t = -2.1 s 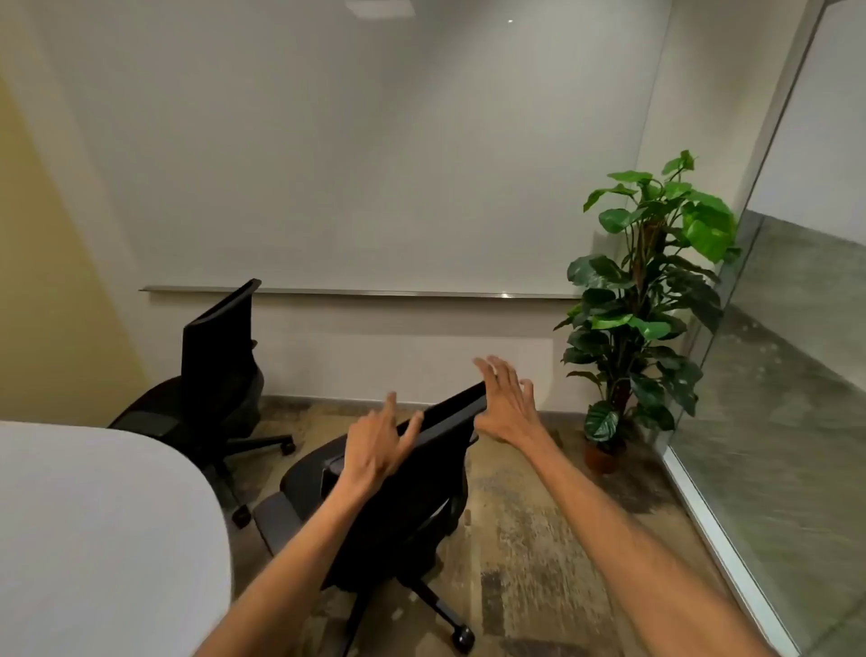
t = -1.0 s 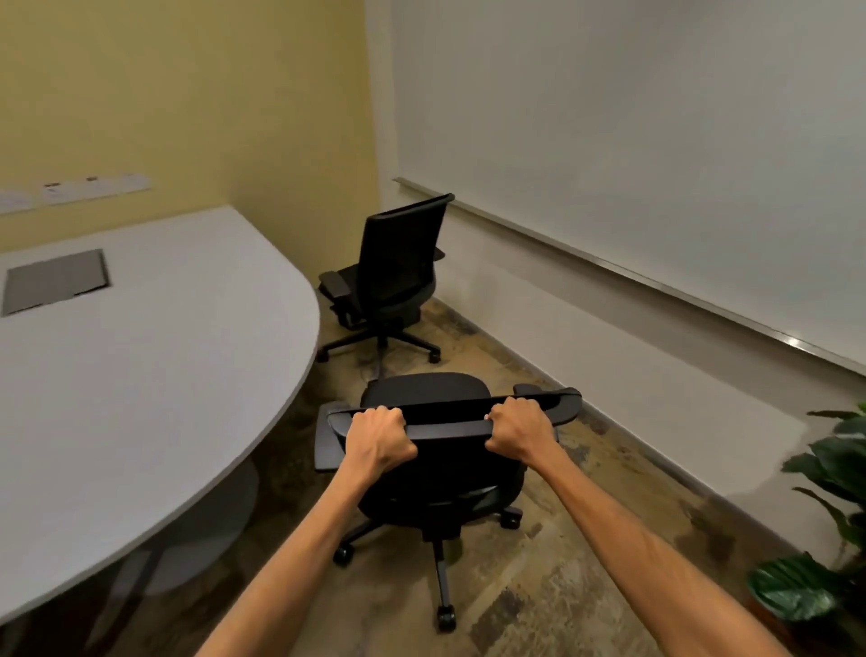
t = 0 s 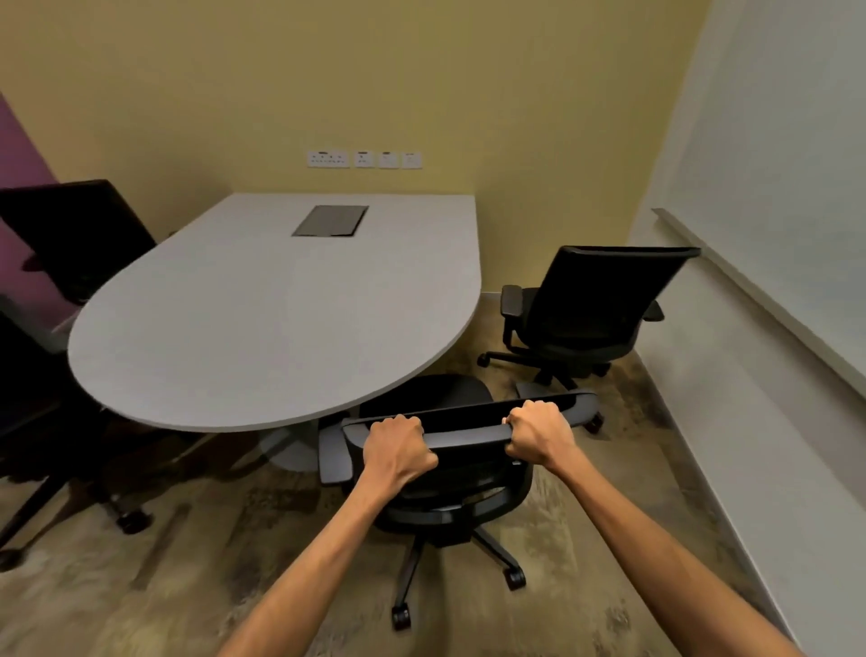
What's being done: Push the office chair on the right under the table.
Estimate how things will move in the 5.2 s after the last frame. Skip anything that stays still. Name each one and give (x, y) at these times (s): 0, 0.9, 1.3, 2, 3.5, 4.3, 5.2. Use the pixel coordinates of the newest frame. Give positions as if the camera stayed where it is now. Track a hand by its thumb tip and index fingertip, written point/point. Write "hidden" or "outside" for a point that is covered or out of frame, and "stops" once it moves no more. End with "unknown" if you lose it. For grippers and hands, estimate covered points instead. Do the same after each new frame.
black mesh office chair: (453, 474) (472, 407) (465, 390) (462, 365) (436, 360) stops
black mesh office chair: (589, 309) (589, 309) (589, 309) (589, 309) (589, 309) (585, 314) (567, 282)
left hand: (418, 456)/(409, 456) (480, 372)/(475, 381) (478, 346)/(469, 354) (485, 310)/(479, 322) (561, 237)/(537, 233) (623, 255)/(605, 249) (583, 234)/(581, 234)
right hand: (508, 439)/(514, 436) (533, 344)/(534, 345) (522, 320)/(520, 320) (516, 288)/(523, 289) (572, 229)/(574, 223) (652, 257)/(656, 249) (618, 228)/(619, 230)

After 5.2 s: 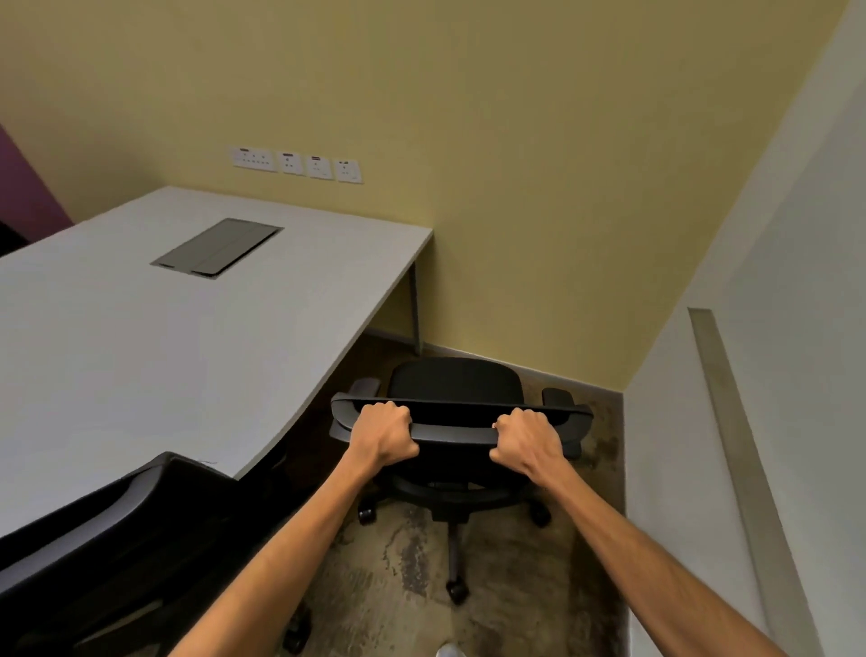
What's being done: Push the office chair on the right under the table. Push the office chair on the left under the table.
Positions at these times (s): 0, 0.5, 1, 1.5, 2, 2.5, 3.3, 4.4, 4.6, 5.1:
black mesh office chair: (456, 458) (462, 414) (472, 367) (460, 330) (447, 287) (447, 265) (467, 239) hidden hidden hidden
left hand: (405, 438)/(395, 439) (434, 394)/(425, 396) (463, 347)/(454, 352) (454, 313)/(447, 318) (441, 279)/(436, 285) (436, 266)/(431, 273) (402, 329)/(369, 350) unknown
right hand: (502, 442)/(509, 443) (512, 384)/(516, 386) (518, 326)/(520, 324) (493, 286)/(497, 287) (467, 255)/(467, 255) (454, 247)/(457, 246) (383, 282)/(355, 275) outside outside unknown

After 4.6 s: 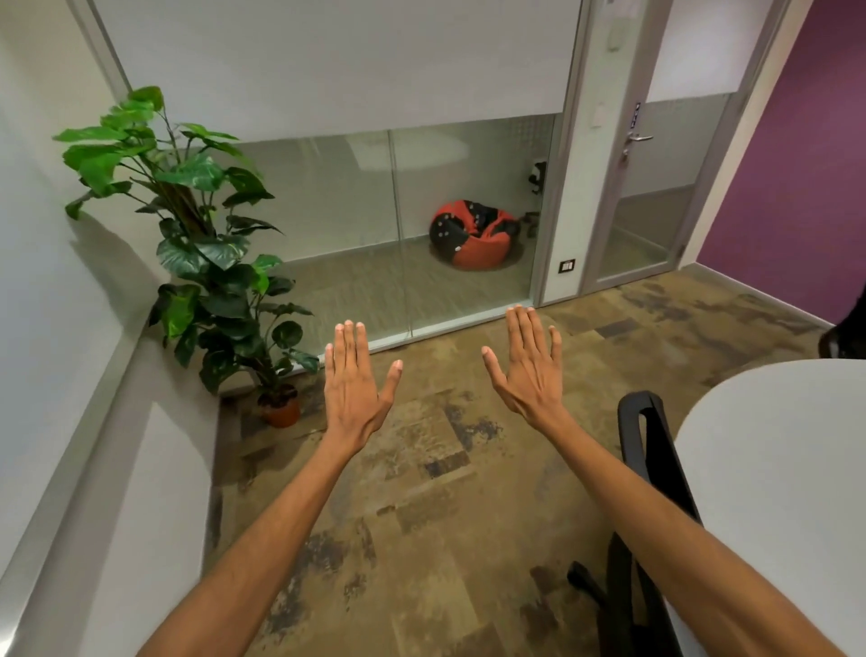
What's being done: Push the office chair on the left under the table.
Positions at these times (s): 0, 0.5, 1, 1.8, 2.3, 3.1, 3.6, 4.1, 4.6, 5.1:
black mesh office chair: (848, 332) (848, 332) (848, 332) (848, 332) (848, 332) outside outside outside outside outside
left hand: (396, 362)/(357, 326) (437, 261)/(422, 242) (496, 208)/(485, 193) (620, 167)/(614, 156) (722, 164)/(723, 152) outside outside outside outside outside
right hand: (490, 346)/(515, 310) (508, 263)/(527, 241) (550, 212)/(569, 199) (679, 170)/(701, 161) (777, 174)/(807, 168) outside outside outside outside/(865, 225) (861, 214)/(857, 216)

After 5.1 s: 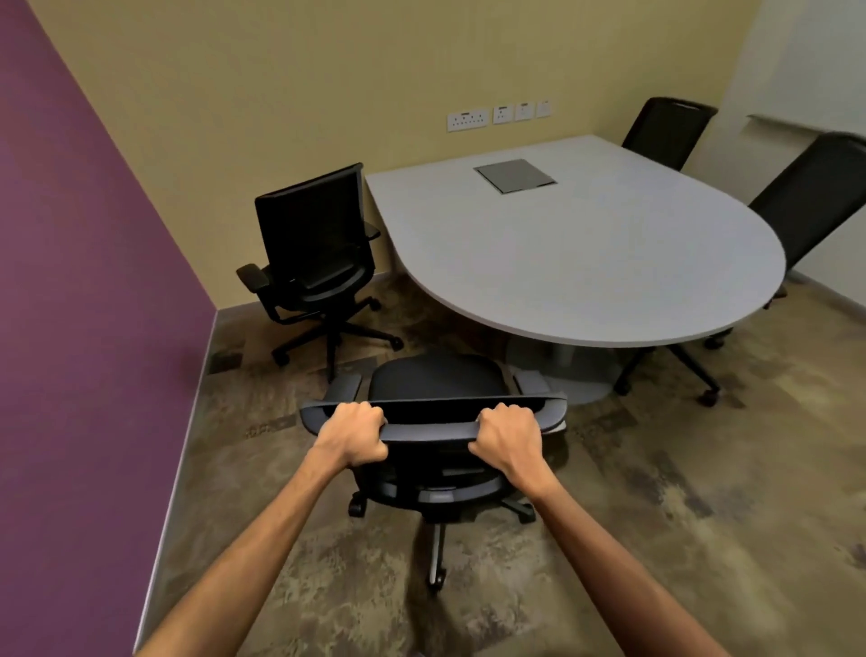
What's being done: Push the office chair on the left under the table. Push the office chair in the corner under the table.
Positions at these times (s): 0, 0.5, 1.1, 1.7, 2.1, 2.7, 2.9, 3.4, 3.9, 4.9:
black mesh office chair: (433, 458) (417, 425) (434, 397) (455, 379) (477, 369) (482, 362) (478, 352) (478, 352) (485, 368) (485, 368)
left hand: (371, 446)/(363, 439) (317, 382)/(319, 376) (343, 322)/(347, 320) (376, 300)/(376, 302) (404, 287)/(402, 287) (415, 270)/(413, 270) (415, 263)/(413, 263) (404, 255)/(404, 255) (350, 221)/(346, 202) (280, 185)/(270, 186)
right hand: (480, 440)/(493, 437) (399, 411)/(405, 413) (398, 349)/(405, 353) (436, 326)/(443, 328) (466, 309)/(475, 313) (476, 291)/(480, 295) (473, 280)/(477, 285) (454, 280)/(459, 284) (374, 230)/(399, 228) (320, 177)/(327, 167)

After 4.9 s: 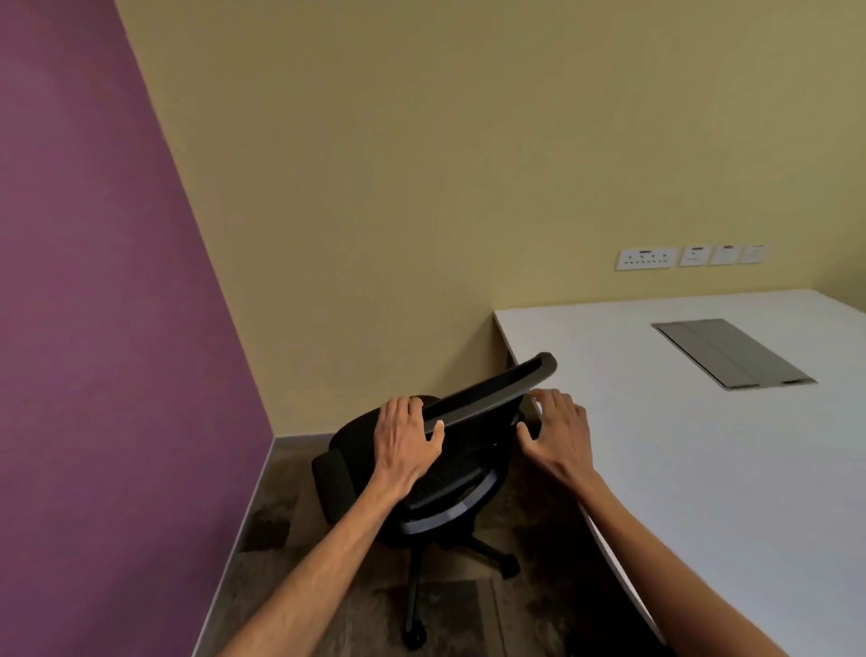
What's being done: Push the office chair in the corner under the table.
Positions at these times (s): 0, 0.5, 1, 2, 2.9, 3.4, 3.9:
black mesh office chair: (440, 454) (440, 458) (422, 452) (432, 449) (483, 400) (502, 380) (510, 376)
left hand: (440, 422)/(418, 416) (453, 418)/(438, 422) (395, 419)/(386, 415) (366, 389)/(362, 386) (436, 325)/(435, 323) (460, 303)/(461, 299) (469, 296)/(470, 296)
right hand: (522, 420)/(533, 397) (511, 395)/(515, 385) (475, 395)/(485, 401) (414, 412)/(413, 414) (462, 352)/(455, 342) (473, 325)/(465, 318) (483, 321)/(476, 316)

